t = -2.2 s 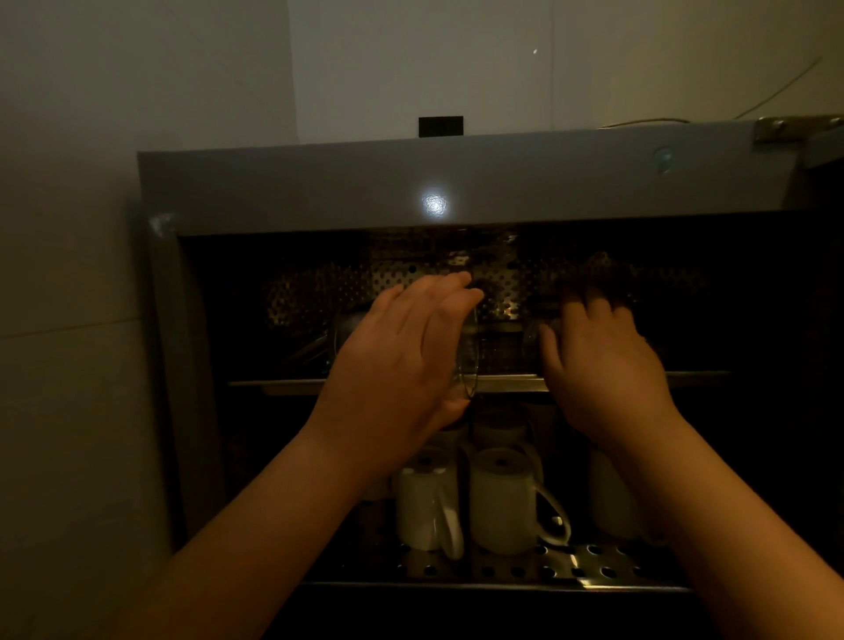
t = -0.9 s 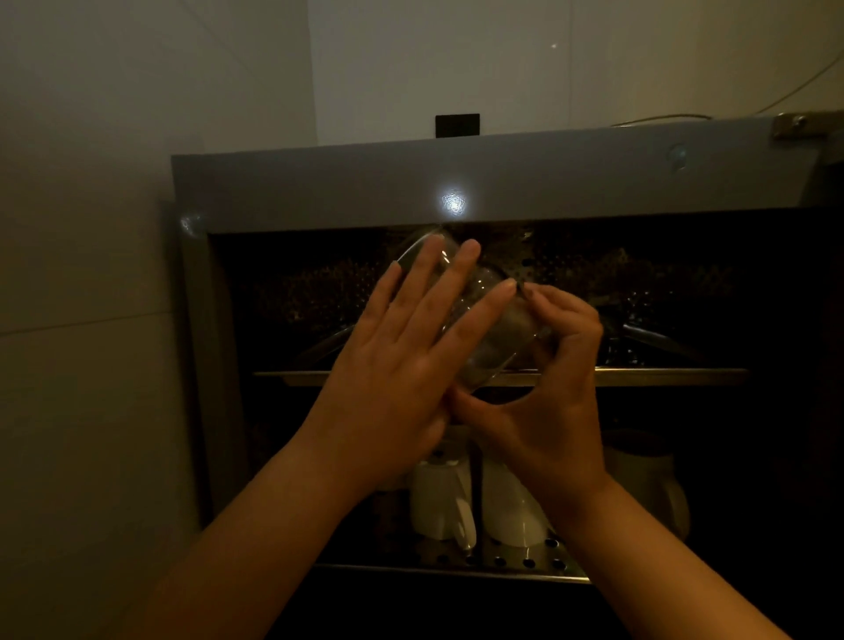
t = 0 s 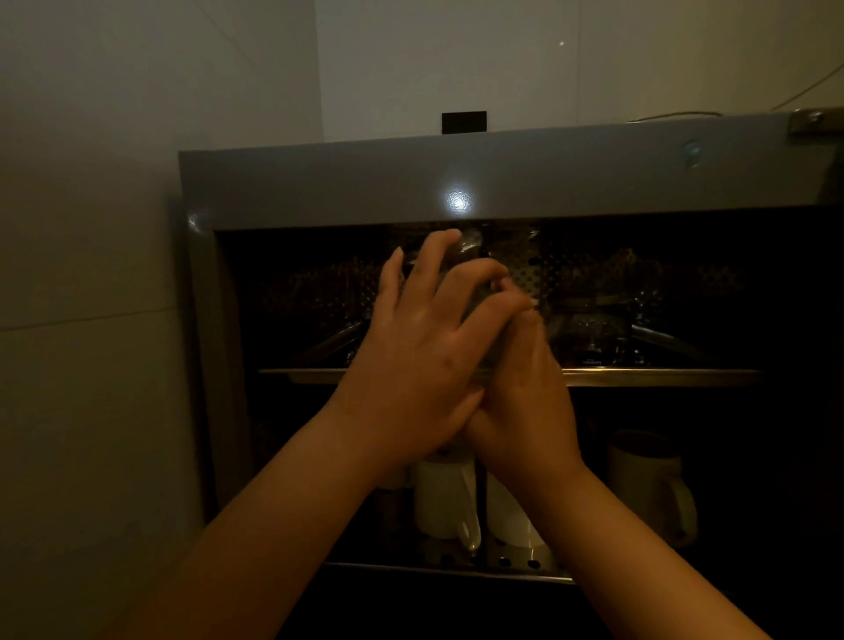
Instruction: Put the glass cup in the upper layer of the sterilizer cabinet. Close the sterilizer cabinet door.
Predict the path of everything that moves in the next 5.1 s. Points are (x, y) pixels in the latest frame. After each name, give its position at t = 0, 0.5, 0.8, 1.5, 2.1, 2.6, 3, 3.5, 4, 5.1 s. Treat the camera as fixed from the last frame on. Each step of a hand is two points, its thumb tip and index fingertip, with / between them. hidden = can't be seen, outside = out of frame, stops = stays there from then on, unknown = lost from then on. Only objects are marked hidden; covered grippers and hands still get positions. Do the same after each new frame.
tall clear glass cup: (462, 303) (460, 305) (456, 300) (451, 302) (446, 312) (439, 311) (439, 311) (439, 311) (439, 311) hidden
left hand: (483, 373)/(511, 298) (475, 365)/(487, 297) (473, 369)/(480, 295) (479, 353)/(474, 294) (480, 355)/(473, 309) (452, 371)/(454, 338) (449, 397)/(438, 332) (481, 507)/(469, 418) outside/(628, 594) unknown
right hand: (433, 368)/(497, 281) (437, 368)/(499, 278) (435, 357)/(491, 282) (451, 356)/(490, 304) (448, 350)/(491, 303) (441, 396)/(448, 348) (448, 404)/(458, 333) (470, 508)/(484, 412) outside/(689, 606) unknown

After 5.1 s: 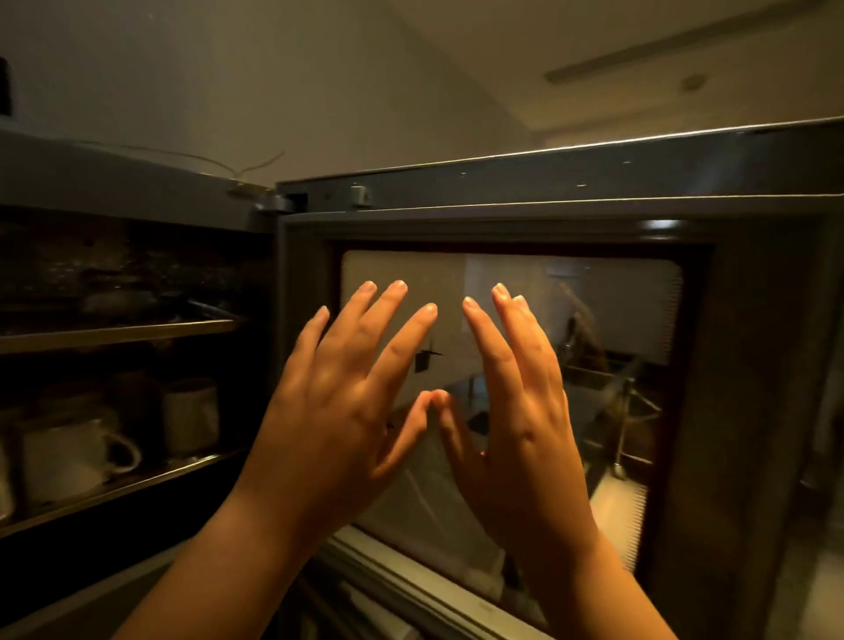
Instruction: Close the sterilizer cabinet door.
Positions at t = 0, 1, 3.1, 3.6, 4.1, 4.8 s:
sterilizer glass door with red control panel: (508, 383) (508, 383) (484, 394) (297, 392) (250, 446) (211, 457)
left hand: (432, 393)/(422, 303) (807, 470)/(795, 365) outside outside outside/(729, 264) (502, 414)/(420, 307)
right hand: (434, 387)/(472, 300) (726, 430)/(823, 335) unknown

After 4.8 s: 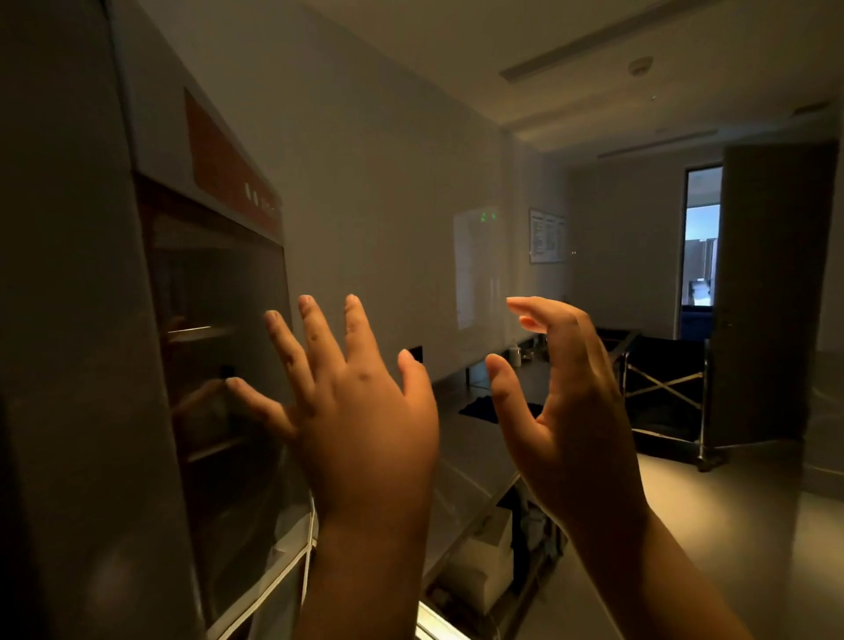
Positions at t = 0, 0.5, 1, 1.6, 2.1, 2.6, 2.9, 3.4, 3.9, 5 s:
sterilizer glass door with red control panel: (211, 383) (118, 406) (46, 428) (41, 418) (73, 497) stops
metal-framed sterilizer door with recessed handle: (435, 625) (435, 625) (435, 625) (435, 625) (435, 625) (435, 625) (435, 625) (402, 609) outside outside
left hand: (402, 345)/(344, 280) (288, 367)/(234, 309) (149, 399)/(82, 347) (133, 419)/(65, 370) (262, 427)/(228, 375) (421, 556)/(408, 500) (444, 619)/(432, 566) (426, 626)/(420, 589) outside/(345, 630) outside
right hand: (493, 353)/(510, 301) (373, 371)/(390, 325) (276, 391)/(291, 344) (236, 401)/(249, 356) (295, 415)/(304, 376) (421, 560)/(424, 518) (452, 639)/(454, 600) outside/(429, 637) outside outside

